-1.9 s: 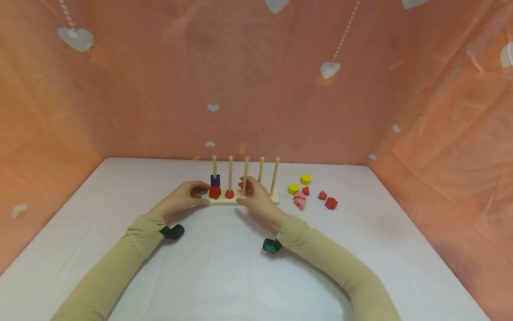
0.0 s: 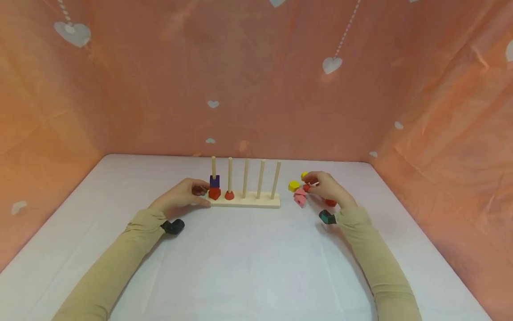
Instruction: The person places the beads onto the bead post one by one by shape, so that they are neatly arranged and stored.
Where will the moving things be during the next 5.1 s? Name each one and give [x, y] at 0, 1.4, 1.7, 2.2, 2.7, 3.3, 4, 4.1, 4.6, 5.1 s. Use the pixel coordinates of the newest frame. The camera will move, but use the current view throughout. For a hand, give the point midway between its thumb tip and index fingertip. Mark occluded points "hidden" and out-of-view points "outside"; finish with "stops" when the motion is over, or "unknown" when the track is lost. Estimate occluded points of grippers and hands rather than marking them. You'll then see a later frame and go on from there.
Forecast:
small red bead: [307, 187] [306, 180] [303, 165] [282, 142] [249, 146] [234, 151] [231, 166] [231, 167] [230, 169] [230, 186]
right hand: [302, 186] [301, 181] [298, 167] [278, 143] [245, 145] [228, 151] [226, 166] [226, 167] [228, 168] [228, 183]

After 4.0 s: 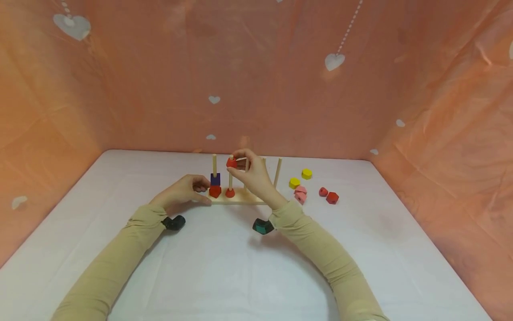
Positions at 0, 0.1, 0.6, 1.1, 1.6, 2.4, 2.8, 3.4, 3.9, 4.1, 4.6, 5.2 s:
small red bead: [232, 163] [232, 164] [231, 166] [231, 183] [230, 188] stops
right hand: [227, 163] [227, 164] [229, 165] [228, 180] [230, 183] [249, 191] [273, 185] [310, 167] [318, 184] [319, 188] [318, 193] [316, 192]

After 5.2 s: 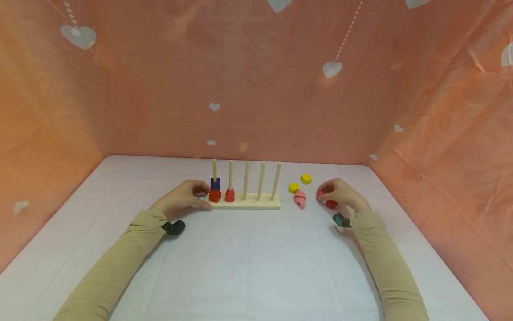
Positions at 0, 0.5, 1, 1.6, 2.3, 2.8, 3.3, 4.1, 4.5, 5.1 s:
small red bead: [320, 193] [322, 187] [319, 187] [318, 185] [313, 160] [293, 141] [264, 139] [235, 158] [234, 160] [232, 161]
right hand: [315, 196] [317, 189] [313, 188] [312, 187] [307, 162] [290, 144] [260, 141] [230, 159] [229, 162] [225, 164]

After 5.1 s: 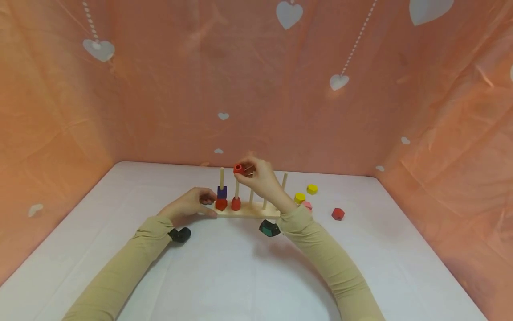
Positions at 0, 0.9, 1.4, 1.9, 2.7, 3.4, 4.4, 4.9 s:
small red bead: [238, 169] [239, 174] [237, 193] stops
right hand: [232, 171] [234, 175] [232, 193] [239, 198] [284, 208] [305, 211] [302, 211] [300, 215]

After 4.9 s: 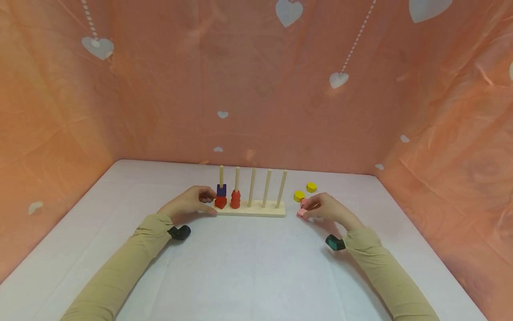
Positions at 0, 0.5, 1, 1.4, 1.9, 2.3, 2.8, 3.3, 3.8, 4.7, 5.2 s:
pink bead: [302, 213] [301, 215] [304, 185] [278, 166] [254, 166] [253, 167] [252, 177] [251, 188] [250, 204] stops
right hand: [300, 213] [297, 217] [300, 187] [276, 167] [253, 166] [250, 166] [250, 175] [250, 186] [249, 199] [267, 198] [292, 194]

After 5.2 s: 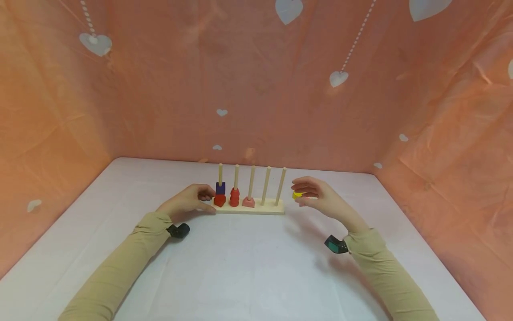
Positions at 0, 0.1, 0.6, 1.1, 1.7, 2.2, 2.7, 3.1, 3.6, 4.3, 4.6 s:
pink bead: [305, 202] [305, 202] [305, 202] [304, 201] [304, 202] [304, 203] [303, 204] [304, 186] [294, 161] [259, 160] [253, 164]
right hand: [291, 193] [296, 191] [306, 193] [302, 202] [301, 202] [303, 203] [302, 204] [303, 187] [294, 163] [260, 160] [252, 163]

